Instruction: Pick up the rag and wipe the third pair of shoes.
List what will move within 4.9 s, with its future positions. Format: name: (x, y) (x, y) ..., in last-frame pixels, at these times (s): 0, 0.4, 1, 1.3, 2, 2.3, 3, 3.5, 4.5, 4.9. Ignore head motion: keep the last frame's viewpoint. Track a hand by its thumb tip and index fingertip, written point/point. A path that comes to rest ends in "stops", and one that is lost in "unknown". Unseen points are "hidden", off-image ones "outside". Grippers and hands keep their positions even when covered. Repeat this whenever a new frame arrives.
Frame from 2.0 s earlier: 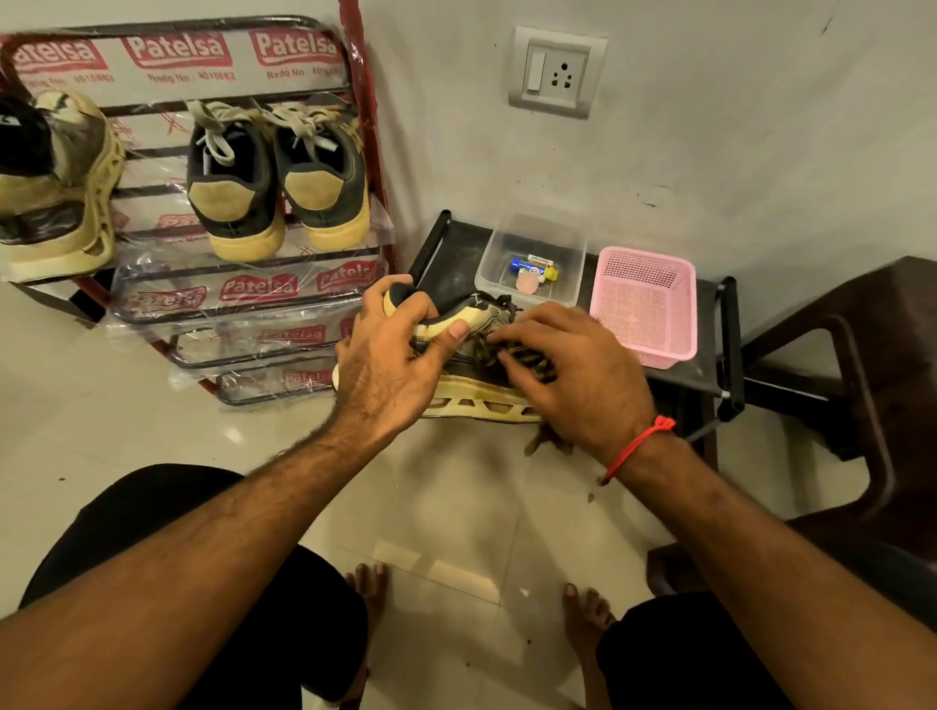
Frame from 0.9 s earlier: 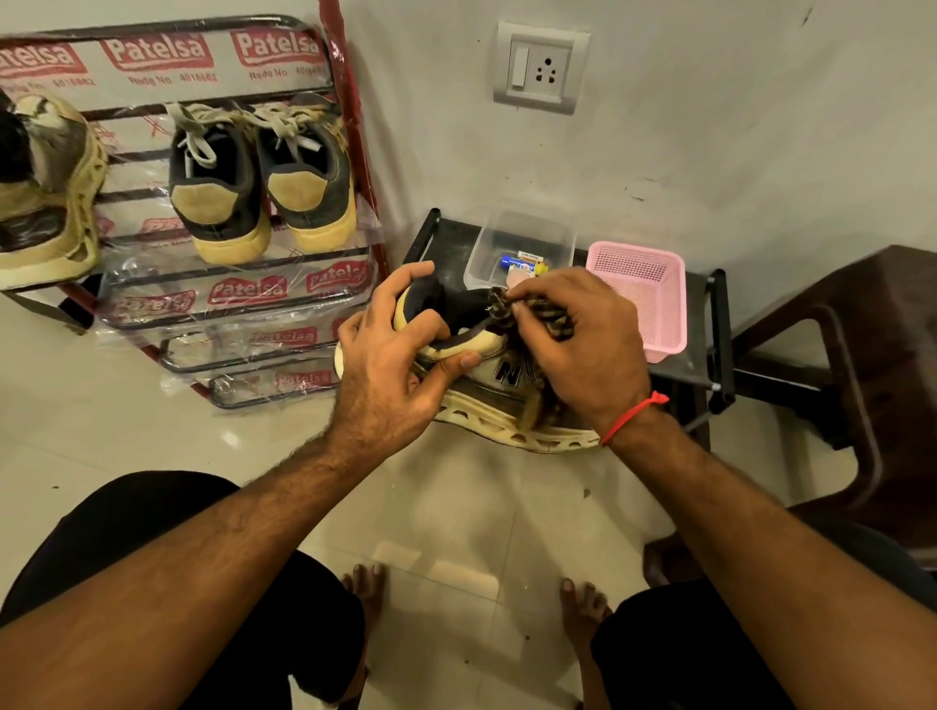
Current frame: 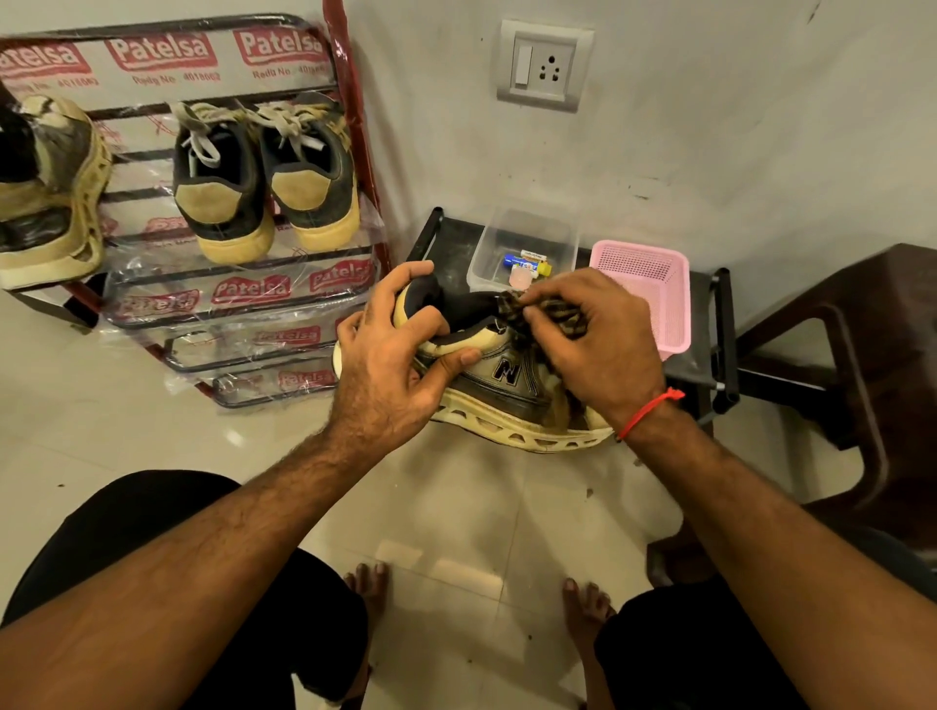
cream and grey sneaker with N logo: (495, 376) (478, 367) (464, 340) (459, 360) (462, 325) (461, 322) (466, 344) (487, 326) (473, 351) (477, 353)
dark striped rag: (545, 316) (539, 321) (525, 341) (495, 355) (529, 344) (488, 365) (509, 332) (451, 386) (525, 345) (615, 313)
left hand: (472, 349)/(445, 338) (461, 336)/(435, 329) (440, 310)/(413, 312) (445, 318)/(422, 321) (421, 301)/(401, 304) (424, 303)/(407, 302) (442, 313)/(434, 324) (448, 311)/(433, 338) (443, 310)/(434, 323) (447, 322)/(440, 329)
right hand: (518, 313)/(515, 301) (508, 321)/(505, 306) (521, 332)/(518, 318) (476, 350)/(471, 338) (528, 335)/(525, 319) (478, 362)/(472, 346) (514, 322)/(515, 303) (452, 387)/(447, 367) (505, 347)/(506, 325) (610, 310)/(612, 293)

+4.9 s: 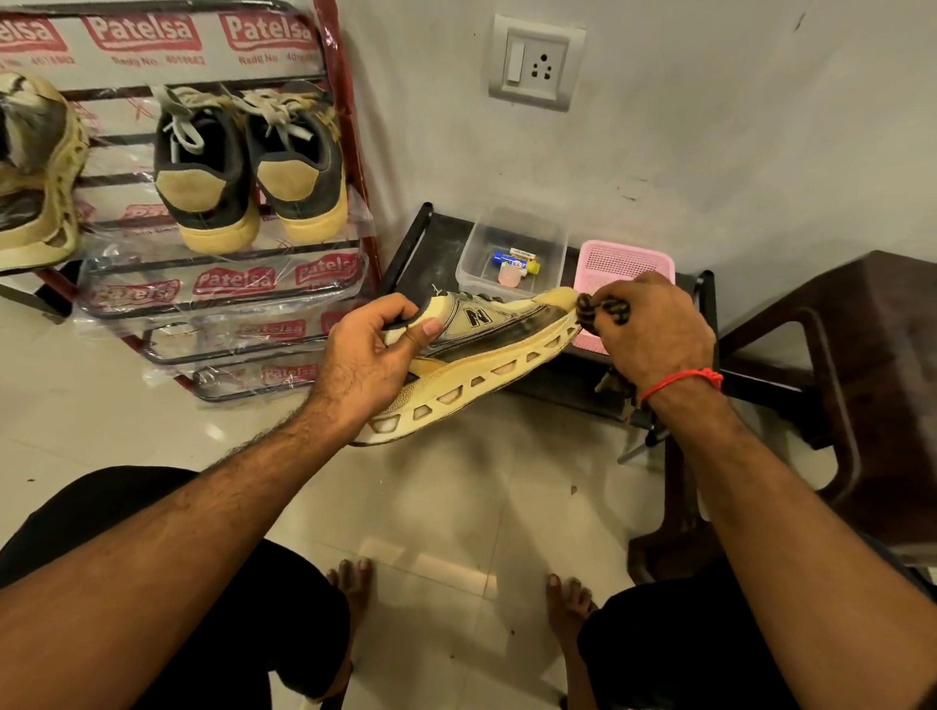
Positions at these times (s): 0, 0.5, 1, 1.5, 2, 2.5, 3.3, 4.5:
cream and grey sneaker with N logo: (466, 348) (452, 361) (451, 358) (461, 361) (471, 361) (470, 360) (446, 387) (466, 294)
dark striped rag: (603, 312) (501, 332) (491, 335) (519, 330) (551, 344) (554, 342) (542, 427) (528, 359)
left hand: (436, 317)/(428, 324) (439, 321)/(429, 327) (432, 318)/(423, 327) (445, 332)/(432, 337) (450, 337)/(439, 331) (452, 344)/(431, 343) (403, 360)/(432, 365) (446, 316)/(443, 273)
right hand: (598, 309)/(600, 292) (479, 343)/(482, 300) (471, 353)/(468, 311) (497, 335)/(488, 313) (542, 314)/(535, 302) (546, 307)/(541, 295) (488, 406)/(474, 380) (519, 294)/(505, 277)

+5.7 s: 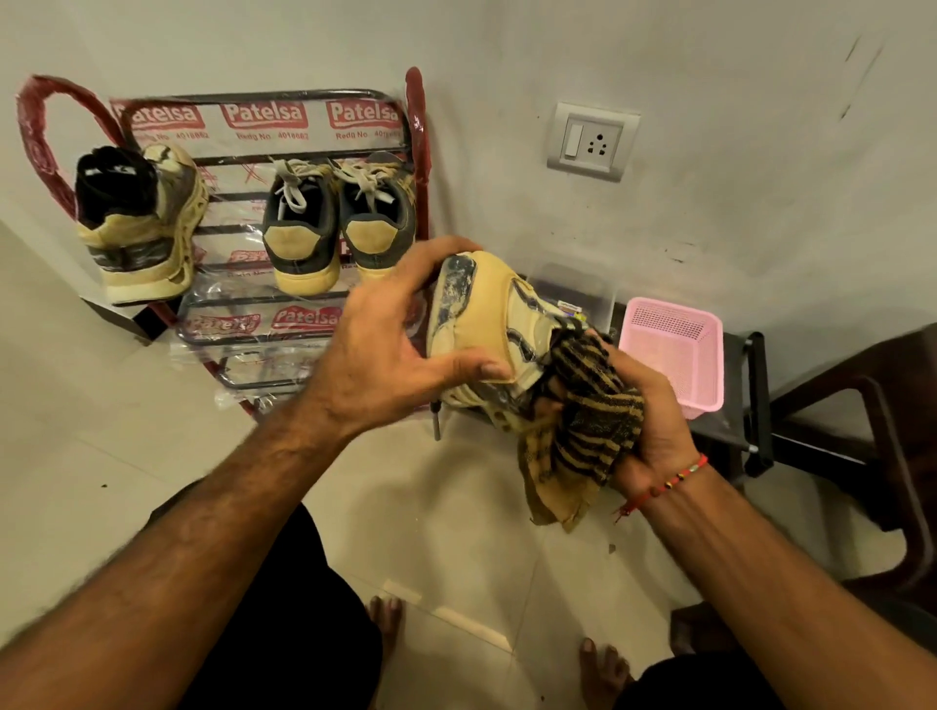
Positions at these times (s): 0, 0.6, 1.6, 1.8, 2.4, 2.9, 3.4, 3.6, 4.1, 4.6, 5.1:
cream and grey sneaker with N logo: (490, 329) (501, 355) (498, 400) (509, 388) (496, 380) (535, 399) (533, 398) (532, 413) (539, 406) (510, 418) (516, 448)
dark striped rag: (583, 417) (590, 422) (552, 376) (574, 368) (555, 369) (605, 369) (605, 360) (610, 374) (606, 363) (611, 344) (533, 377)
left hand: (510, 374)/(473, 252) (497, 417)/(474, 277) (510, 434)/(509, 316) (518, 442)/(515, 320) (519, 419)/(509, 301) (538, 456)/(543, 336) (528, 460)/(527, 318) (525, 467)/(528, 329) (531, 465)/(527, 309) (508, 369)/(486, 273) (523, 381)/(502, 291)
right hand: (585, 346)/(565, 348) (579, 365)/(566, 369) (546, 364)/(530, 331) (572, 339)/(554, 312) (558, 345)/(548, 313) (591, 337)/(573, 324) (575, 346)/(558, 326) (575, 368)/(554, 354) (580, 356)/(563, 339) (596, 326)/(594, 290) (525, 382)/(508, 350)

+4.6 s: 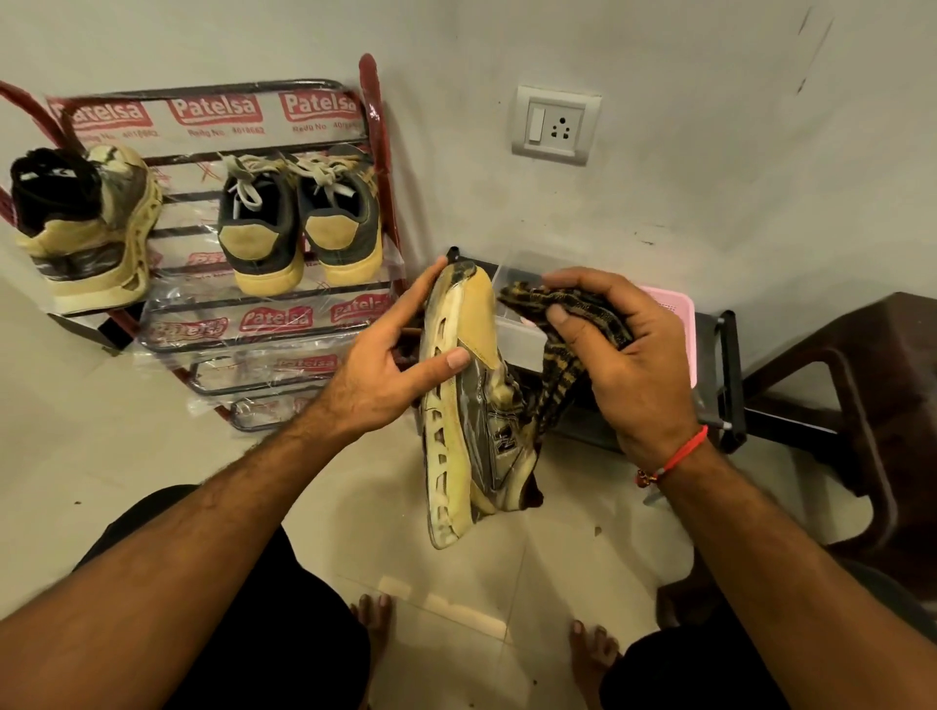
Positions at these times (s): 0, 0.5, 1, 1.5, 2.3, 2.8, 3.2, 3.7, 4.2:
cream and grey sneaker with N logo: (476, 410) (482, 441) (487, 455) (479, 437) (479, 460) (433, 412) (415, 403) (401, 420) (447, 469)
dark striped rag: (571, 329) (494, 368) (512, 364) (482, 381) (525, 335) (468, 465) (460, 506) (470, 464) (537, 340)
left hand: (470, 361)/(445, 263) (484, 373)/(463, 282) (491, 376)/(476, 303) (443, 311)/(438, 276) (466, 331)/(470, 297) (414, 290)/(411, 289) (372, 276)/(381, 286) (374, 275)/(391, 297) (442, 315)/(466, 361)
right hand: (556, 312)/(551, 275) (485, 373)/(467, 342) (506, 359)/(487, 327) (471, 396)/(458, 361) (515, 323)/(507, 292) (457, 465)/(435, 442) (450, 513)/(429, 489) (443, 480)/(428, 457) (523, 332)/(514, 305)

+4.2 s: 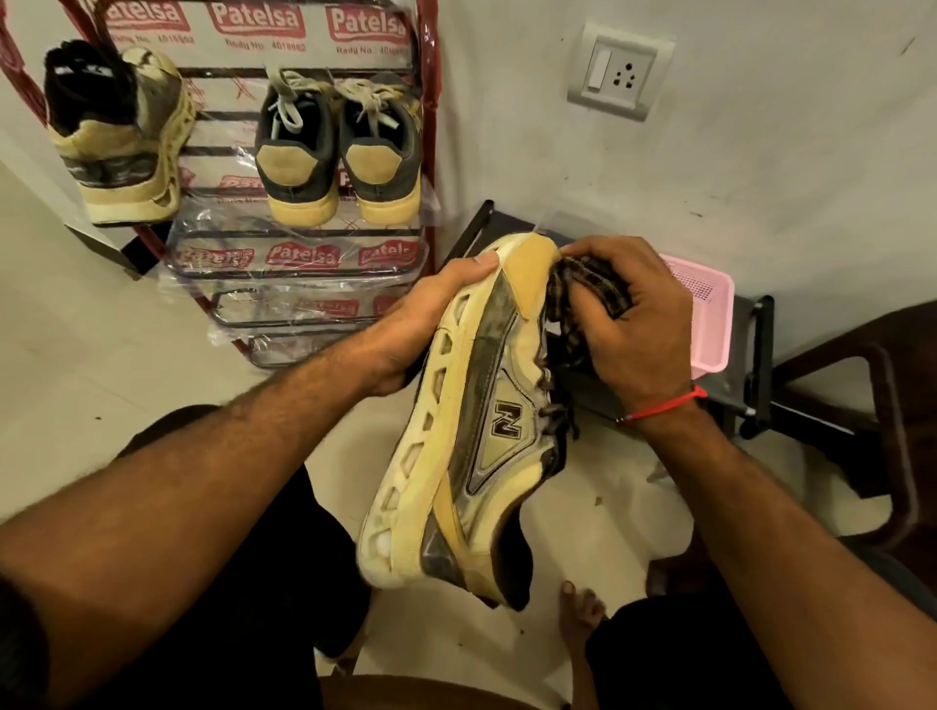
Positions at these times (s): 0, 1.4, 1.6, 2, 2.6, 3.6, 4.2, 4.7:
cream and grey sneaker with N logo: (476, 417) (465, 447) (461, 431) (472, 445) (464, 442) (464, 388) (458, 411) (425, 405)
dark striped rag: (586, 296) (607, 281) (542, 322) (597, 287) (551, 310) (545, 334) (528, 324) (475, 423)
left hand: (490, 258)/(504, 313) (508, 283)/(524, 315) (484, 279)/(507, 316) (507, 296)/(526, 334) (512, 306)/(527, 308) (428, 241)/(485, 261) (457, 250)/(503, 289) (448, 247)/(475, 299)
right hand: (571, 286)/(566, 257) (597, 286)/(591, 247) (529, 327)/(517, 293) (574, 299)/(558, 260) (555, 305)/(542, 270) (536, 338)/(512, 311) (529, 326)/(513, 292) (481, 426)/(446, 403)

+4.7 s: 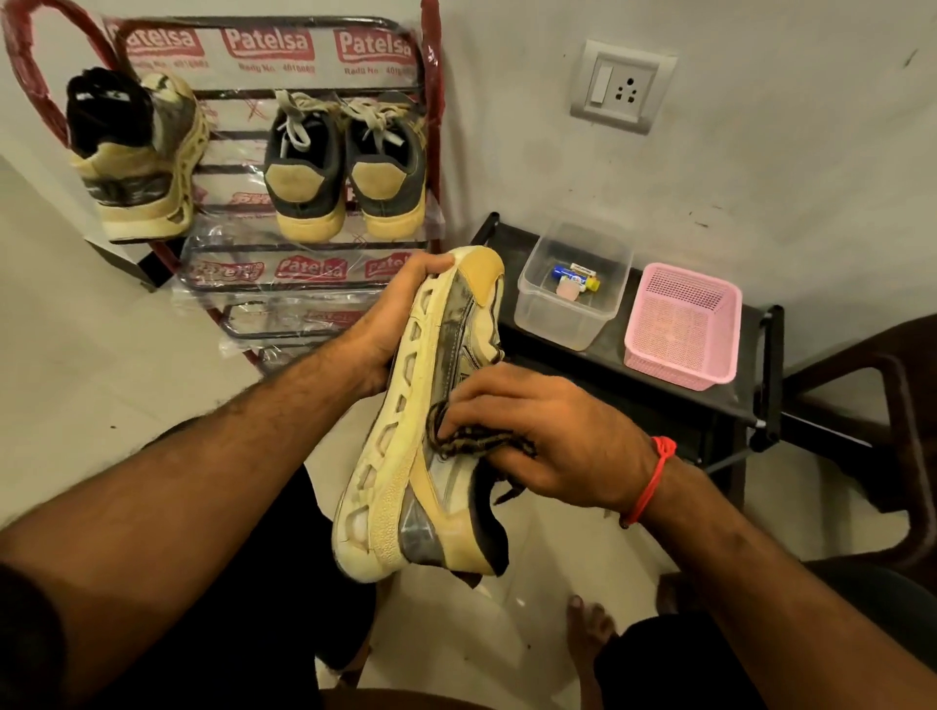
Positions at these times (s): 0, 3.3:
cream and grey sneaker with N logo: (427, 417) (437, 438)
dark striped rag: (476, 436) (492, 368)
left hand: (450, 260)/(478, 311) (463, 284)/(479, 339)
right hand: (481, 439)/(447, 416) (480, 388)/(461, 361)

